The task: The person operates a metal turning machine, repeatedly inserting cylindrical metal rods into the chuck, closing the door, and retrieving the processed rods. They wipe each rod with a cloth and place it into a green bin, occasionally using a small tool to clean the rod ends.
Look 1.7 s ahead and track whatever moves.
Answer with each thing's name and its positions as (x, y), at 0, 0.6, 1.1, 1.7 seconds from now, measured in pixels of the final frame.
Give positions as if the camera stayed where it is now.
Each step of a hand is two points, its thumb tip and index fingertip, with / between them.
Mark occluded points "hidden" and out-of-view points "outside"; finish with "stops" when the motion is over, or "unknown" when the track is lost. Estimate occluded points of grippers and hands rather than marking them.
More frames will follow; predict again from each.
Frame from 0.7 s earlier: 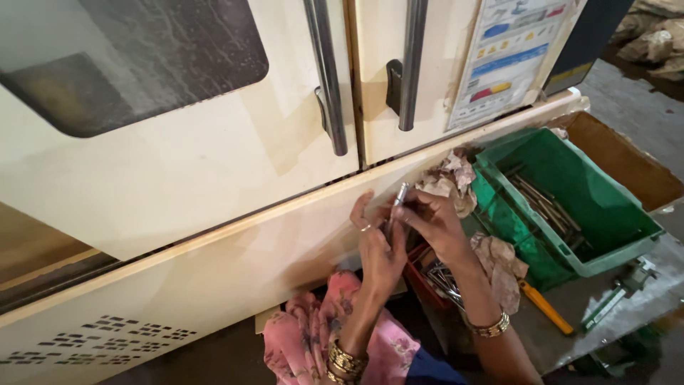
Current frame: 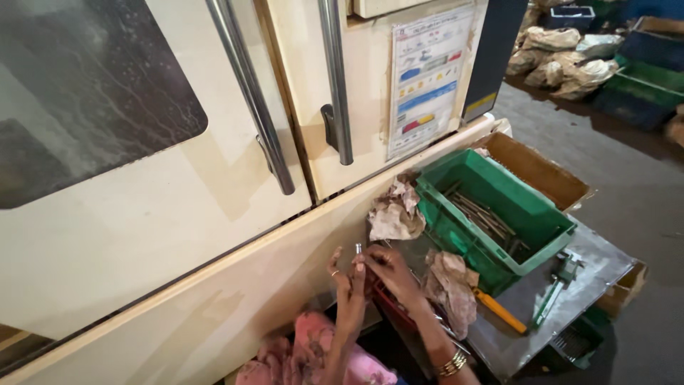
shiny cylindrical metal rod: (358, 257) (356, 271) (355, 275) (358, 280)
left hand: (359, 266)/(340, 249) (354, 270)/(344, 263) (350, 271)/(340, 265) (354, 278)/(349, 273)
right hand: (364, 257)/(360, 263) (355, 270)/(356, 277) (348, 271)/(350, 275) (362, 285)/(354, 267)

